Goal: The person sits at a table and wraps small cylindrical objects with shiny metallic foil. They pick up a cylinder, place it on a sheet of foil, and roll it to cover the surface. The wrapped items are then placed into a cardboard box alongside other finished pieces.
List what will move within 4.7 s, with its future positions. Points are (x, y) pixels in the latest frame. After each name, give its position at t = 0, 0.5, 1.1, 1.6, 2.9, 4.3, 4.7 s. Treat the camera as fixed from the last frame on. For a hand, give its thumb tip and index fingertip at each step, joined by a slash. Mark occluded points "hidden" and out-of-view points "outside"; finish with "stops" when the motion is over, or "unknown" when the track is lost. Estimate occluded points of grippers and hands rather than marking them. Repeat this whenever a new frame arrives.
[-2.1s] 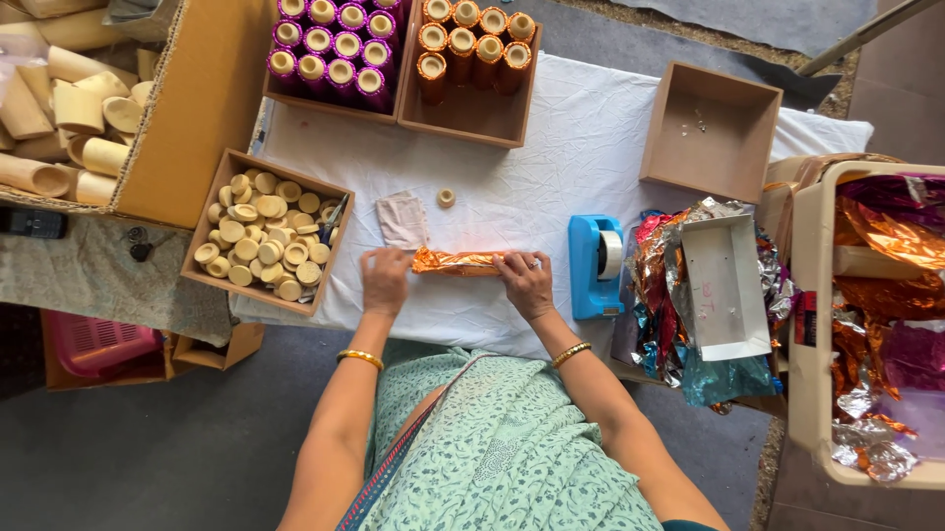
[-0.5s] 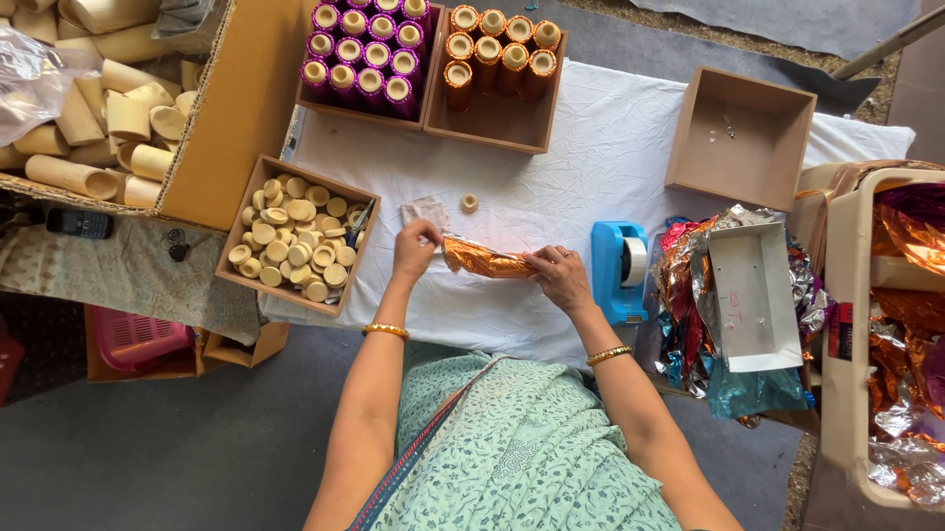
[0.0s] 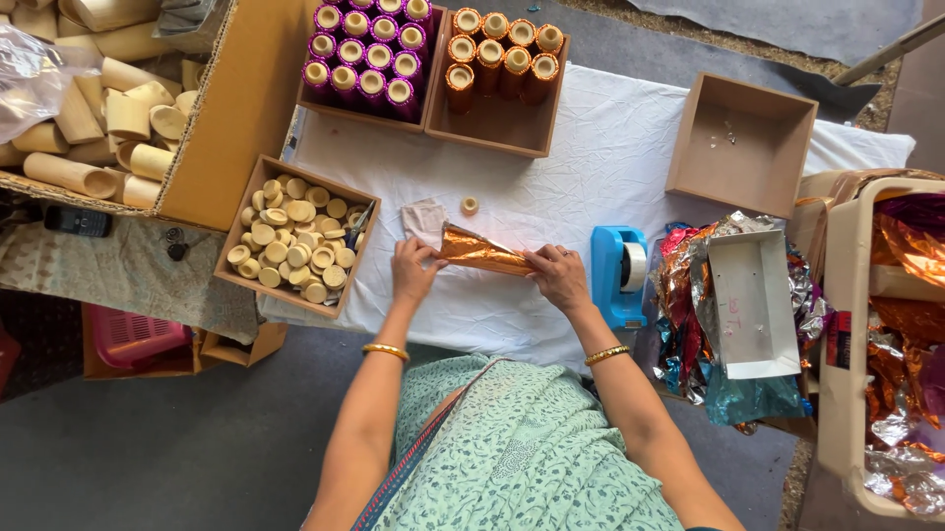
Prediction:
left hand: (443, 261)/(435, 256) (496, 260)/(502, 238) (509, 273)/(517, 251) (502, 265)/(511, 257) (501, 258)/(513, 246) (455, 265)/(435, 231) (493, 268)/(502, 241)

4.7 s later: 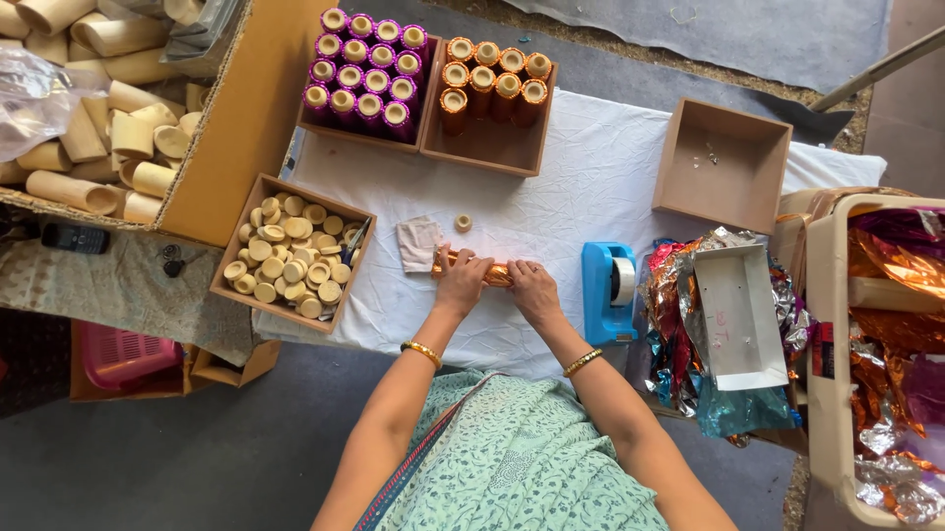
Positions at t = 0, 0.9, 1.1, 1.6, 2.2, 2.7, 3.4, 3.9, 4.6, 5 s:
orange foil-wrapped tube: (486, 271) (493, 268) (494, 270) (496, 268) (500, 265) (501, 257) stops
left hand: (486, 285)/(495, 259) (485, 269)/(482, 263) (482, 267)/(462, 244) (483, 261)/(480, 252) (485, 255)/(483, 234) (502, 253)/(505, 240) (501, 249)/(509, 239) (504, 256)/(509, 238) (509, 280)/(505, 246) (505, 283)/(501, 252)
right hand: (510, 288)/(509, 261) (505, 287)/(505, 258) (503, 286)/(502, 257) (502, 284)/(501, 255) (504, 282)/(507, 252) (503, 270)/(504, 243) stops

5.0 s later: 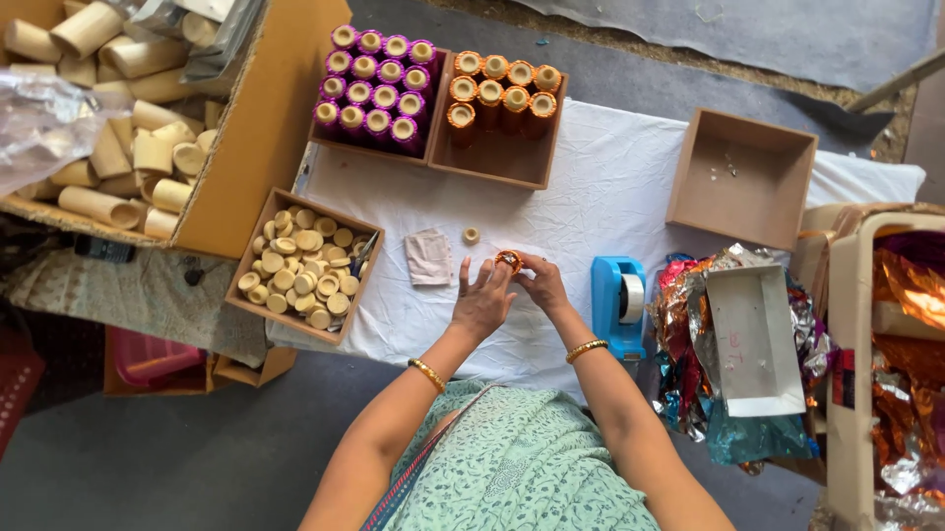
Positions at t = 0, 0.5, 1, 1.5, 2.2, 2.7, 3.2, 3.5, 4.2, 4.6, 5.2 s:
orange foil-wrapped tube: (508, 264) (506, 265) (510, 266) (506, 264) (510, 266) (509, 264) (512, 267) (512, 266) (531, 200) (530, 203) (513, 228)
left hand: (512, 297)/(508, 266) (514, 304)/(509, 265) (500, 297)/(506, 266) (490, 284)/(512, 262) (512, 301)/(520, 265) (508, 300)/(522, 268) (506, 266)/(507, 246) (507, 265)/(500, 242) (447, 312)/(435, 285) (443, 314)/(433, 287) (455, 308)/(450, 280)
right hand: (510, 278)/(509, 252) (509, 277)/(510, 253) (509, 279)/(509, 253) (508, 278)/(508, 254) (511, 277)/(510, 254) (514, 275)/(513, 253) (510, 280)/(512, 253) (512, 280)/(514, 253) (530, 215)/(538, 190) (530, 215)/(550, 194) (519, 240)/(541, 220)

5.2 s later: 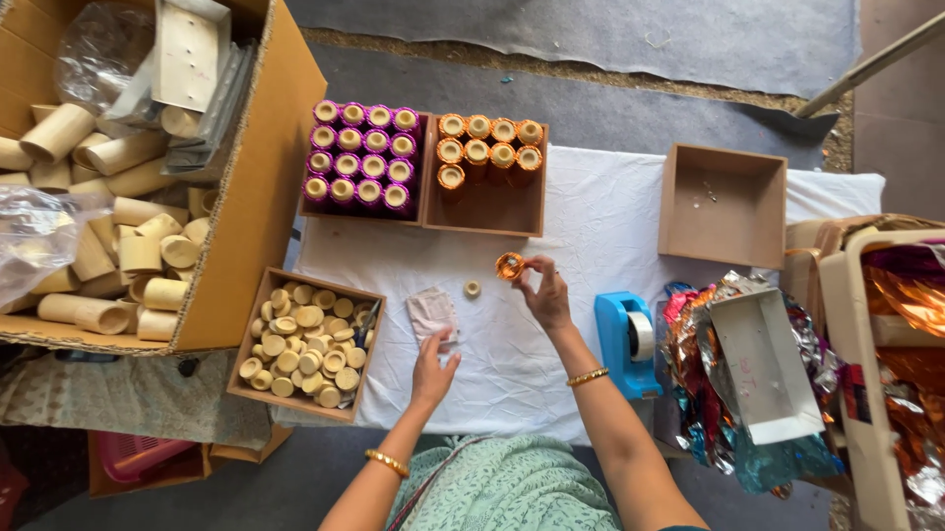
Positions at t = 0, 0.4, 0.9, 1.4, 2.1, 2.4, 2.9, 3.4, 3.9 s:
orange foil-wrapped tube: (509, 268) (521, 330) (535, 339) stops
left hand: (460, 357)/(451, 328) (523, 344)/(521, 305) (523, 348)/(530, 329) stops
right hand: (517, 280)/(538, 258) (524, 343)/(533, 322) (564, 363)/(568, 351) (653, 380)/(659, 369) (647, 382)/(665, 370) (647, 386)/(668, 383) (647, 392)/(661, 391) stops

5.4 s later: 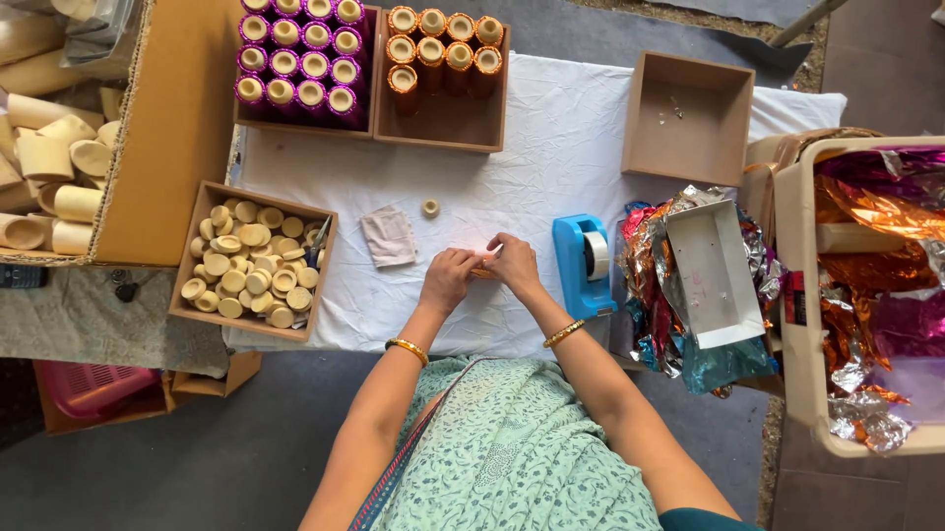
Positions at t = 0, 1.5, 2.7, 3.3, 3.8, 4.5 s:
orange foil-wrapped tube: (480, 265) (482, 267) (471, 242) (473, 158) (480, 146) (481, 152)
left hand: (474, 275)/(480, 259) (474, 274)/(481, 260) (478, 257)/(476, 239) (433, 227)/(432, 194) (408, 261)/(411, 232) (415, 265)/(415, 233)
right hand: (484, 259)/(490, 246) (503, 270)/(495, 245) (481, 259)/(479, 232) (465, 180)/(482, 158) (467, 165)/(495, 148) (473, 180)/(515, 145)

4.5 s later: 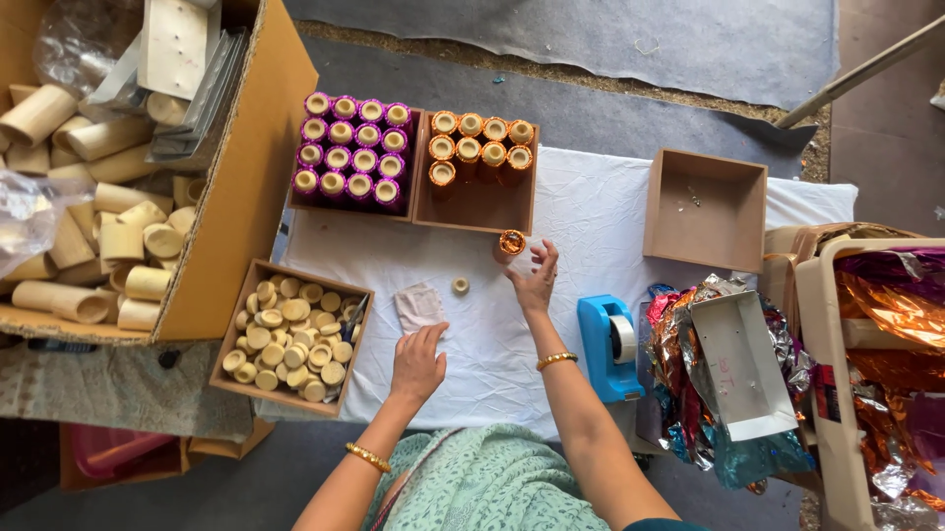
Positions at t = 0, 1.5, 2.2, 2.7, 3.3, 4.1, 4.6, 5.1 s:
small pale pink cloth: (418, 307) (427, 309) (513, 319) (493, 310) (485, 308) (483, 329) (471, 310) (504, 302)
small round beige cap: (461, 286) (461, 286) (461, 286) hidden hidden hidden hidden (465, 338)
left hand: (444, 355)/(445, 324) (425, 318)/(406, 302) (483, 324)/(479, 317) (486, 316)/(483, 302) (486, 320)/(484, 307) (474, 333)/(472, 311) (474, 325)/(464, 302) (474, 336)/(455, 302)
right hand: (501, 270)/(542, 240) (478, 311)/(463, 285) (512, 323)/(515, 311) (499, 322)/(495, 305) (502, 319)/(494, 309) (493, 342)/(487, 328) (476, 330)/(469, 318) (512, 321)/(506, 310)

